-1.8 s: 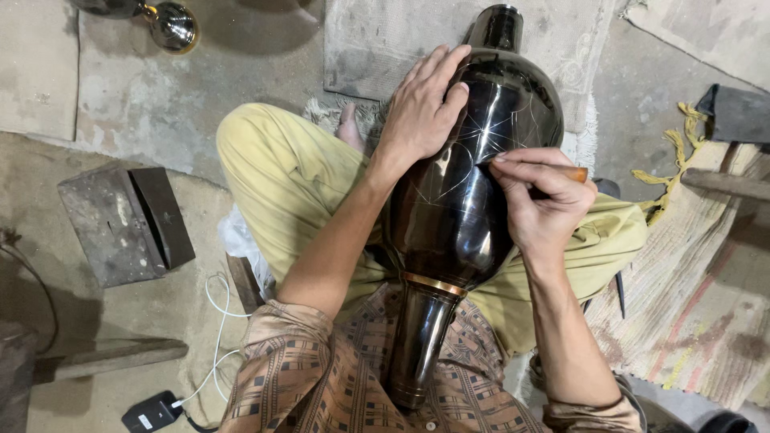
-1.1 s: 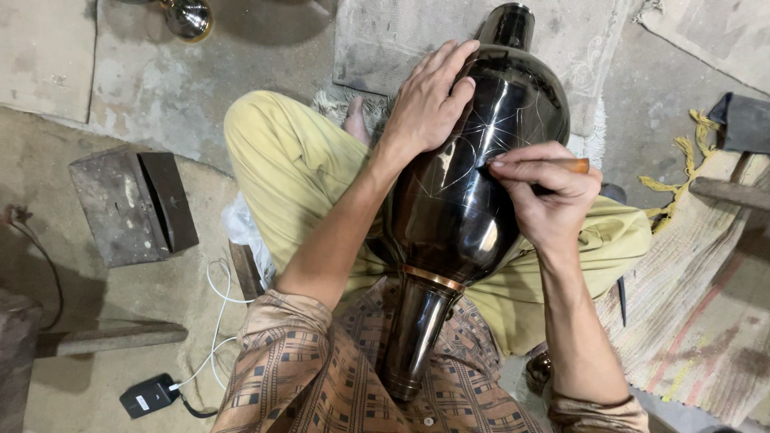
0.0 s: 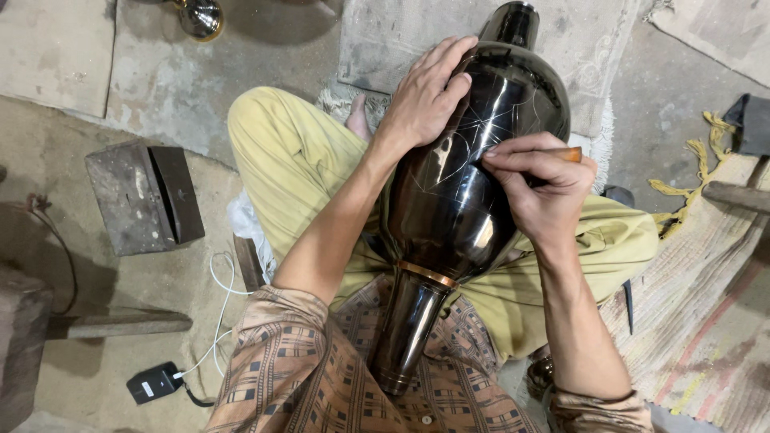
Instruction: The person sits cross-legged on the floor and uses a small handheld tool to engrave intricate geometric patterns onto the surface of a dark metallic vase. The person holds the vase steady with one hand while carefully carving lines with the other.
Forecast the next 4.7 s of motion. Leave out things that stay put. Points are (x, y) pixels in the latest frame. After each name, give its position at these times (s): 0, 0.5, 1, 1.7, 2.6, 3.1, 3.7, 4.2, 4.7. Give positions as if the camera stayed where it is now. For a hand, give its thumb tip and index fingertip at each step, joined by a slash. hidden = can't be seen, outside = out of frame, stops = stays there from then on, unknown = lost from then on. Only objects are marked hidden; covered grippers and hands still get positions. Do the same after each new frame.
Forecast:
large dark metallic vase with copper band: (466, 183) (464, 182) (462, 184) (461, 185) (458, 185) (457, 186) (451, 189) (462, 194) (478, 193)
orange-handled engraving tool: (537, 158) (534, 160) (534, 164) (537, 172) (536, 182) (535, 187) (531, 194) (586, 200) (587, 193)
left hand: (464, 76)/(470, 37) (460, 77)/(467, 37) (458, 78)/(467, 39) (454, 80)/(464, 42) (452, 81)/(463, 41) (451, 82)/(461, 42) (448, 86)/(459, 45) (458, 94)/(460, 53) (470, 107)/(468, 63)
right hand: (494, 158)/(492, 155) (493, 163)/(491, 160) (494, 172)/(490, 170) (489, 183)/(491, 182) (491, 196)/(493, 197) (493, 202)/(496, 202) (493, 211)/(494, 210) (556, 190)/(579, 170) (545, 190)/(561, 176)

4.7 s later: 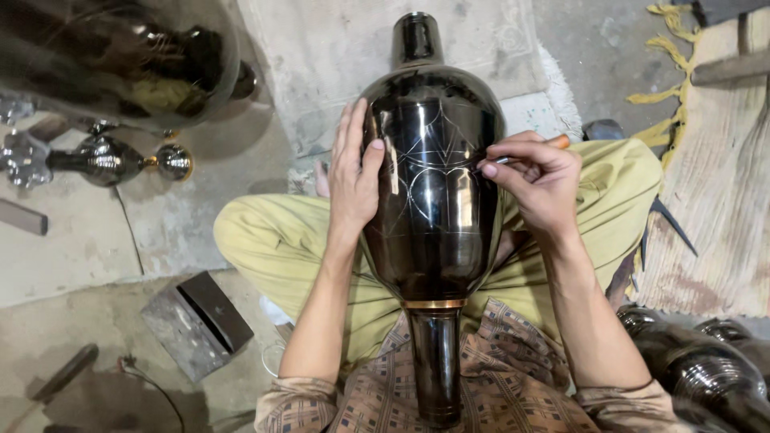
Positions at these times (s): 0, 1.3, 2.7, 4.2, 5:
orange-handled engraving tool: (526, 153) (531, 173) (531, 197) (525, 211) (524, 219)
right hand: (488, 169)/(492, 151) (491, 178)/(500, 177) (491, 189)/(499, 189) (488, 196)/(495, 199) (484, 206)/(489, 211)

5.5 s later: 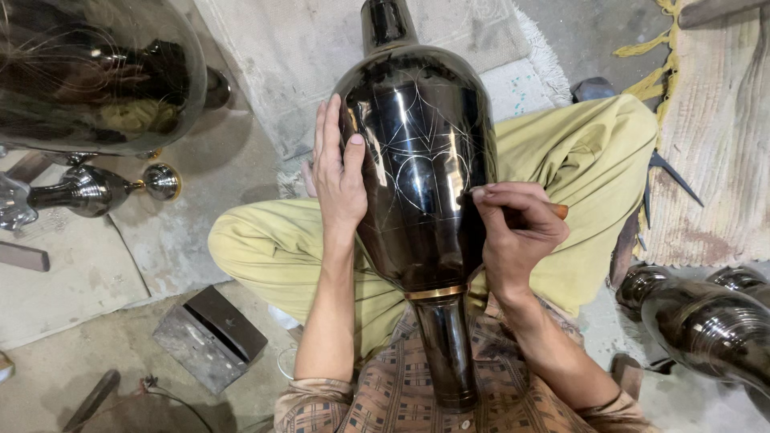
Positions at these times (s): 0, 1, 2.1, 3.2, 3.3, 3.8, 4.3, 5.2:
large dark metallic vase with copper band: (419, 189) (416, 190) (418, 191) (421, 200) (422, 202) (420, 198) (422, 198) (407, 202)
orange-handled engraving tool: (521, 202) (515, 217) (507, 229) (581, 151) (560, 141) (515, 110) (553, 178) (471, 135)
left hand: (354, 135)/(333, 97) (353, 132)/(331, 97) (353, 133)/(332, 97) (327, 143)/(323, 108) (325, 142)/(322, 108) (325, 169)/(326, 137) (326, 186)/(315, 146) (394, 234)/(348, 185)
right hand: (481, 191)/(486, 197) (471, 203)/(473, 215) (462, 214)/(466, 223) (569, 137)/(554, 136) (546, 124)/(531, 133) (494, 92)/(501, 128) (539, 171)/(532, 156) (425, 150)/(425, 125)

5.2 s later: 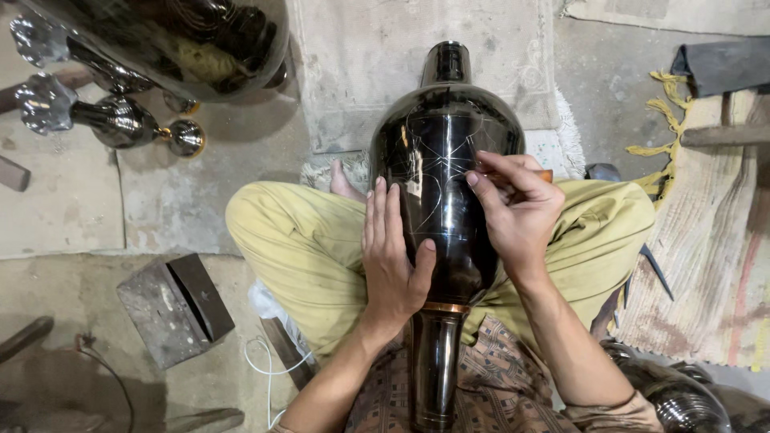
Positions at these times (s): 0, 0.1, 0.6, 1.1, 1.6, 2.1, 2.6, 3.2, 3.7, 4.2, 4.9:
large dark metallic vase with copper band: (445, 214) (446, 212) (442, 203) (440, 201) (438, 198) stops
orange-handled engraving tool: (515, 174) (512, 178) (513, 178) (509, 176) (506, 174) (501, 171) (499, 169) (497, 165) (494, 162) stops
left hand: (430, 237)/(390, 185) (431, 236)/(390, 183) (431, 232)/(391, 181) (431, 230)/(392, 177) (431, 228)/(391, 175) (426, 226)/(386, 175) (425, 225)/(386, 175) stops
right hand: (470, 175)/(479, 154) (469, 176)/(479, 155) (474, 173)/(477, 165) (472, 172)/(472, 166) (470, 175)/(467, 169) (466, 174)/(462, 168) (463, 173)/(460, 170) (462, 169)/(460, 166) (460, 172)/(458, 171) stops

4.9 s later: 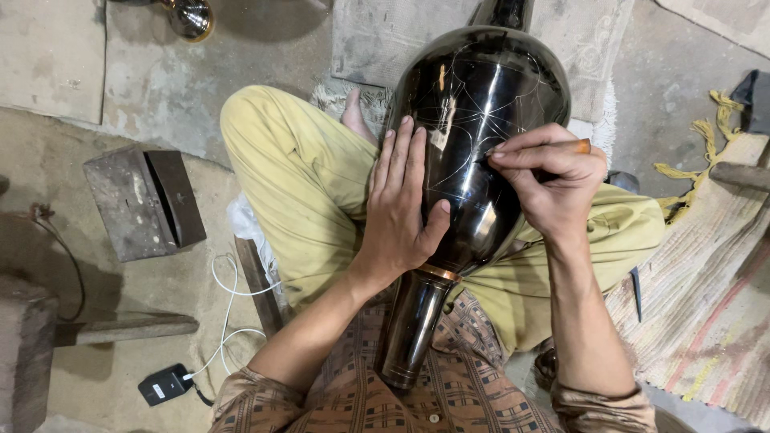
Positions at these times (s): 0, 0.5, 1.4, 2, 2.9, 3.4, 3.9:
large dark metallic vase with copper band: (468, 172) (474, 174) (477, 173) (479, 173) stops
orange-handled engraving tool: (543, 152) (544, 155) (543, 160) (545, 170) (547, 177) (547, 180) (549, 186)
right hand: (500, 155)/(499, 155) (499, 163)/(500, 162) (495, 177)/(501, 174) (501, 188)/(507, 190) (501, 195)/(509, 195) (505, 198)/(511, 198) (508, 203)/(514, 206)

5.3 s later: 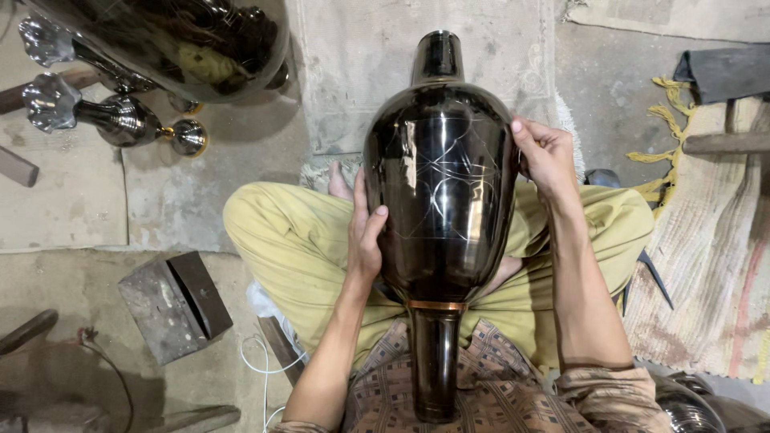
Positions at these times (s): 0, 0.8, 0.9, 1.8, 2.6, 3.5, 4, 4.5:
orange-handled engraving tool: (533, 144) (536, 170) (540, 174) (543, 182) (543, 188) (546, 205) (546, 211) (545, 215)
left hand: (381, 210)/(360, 169) (397, 216)/(372, 170) (397, 218)/(374, 170) (400, 219)/(374, 171) (399, 217)/(373, 171) (402, 219)/(376, 172) stops
right hand: (514, 125)/(510, 119) (502, 181)/(516, 148) (504, 181)/(519, 149) (502, 187)/(513, 192) (501, 190)/(513, 197) (508, 198)/(517, 206) (509, 200)/(516, 210) (507, 203)/(517, 212)

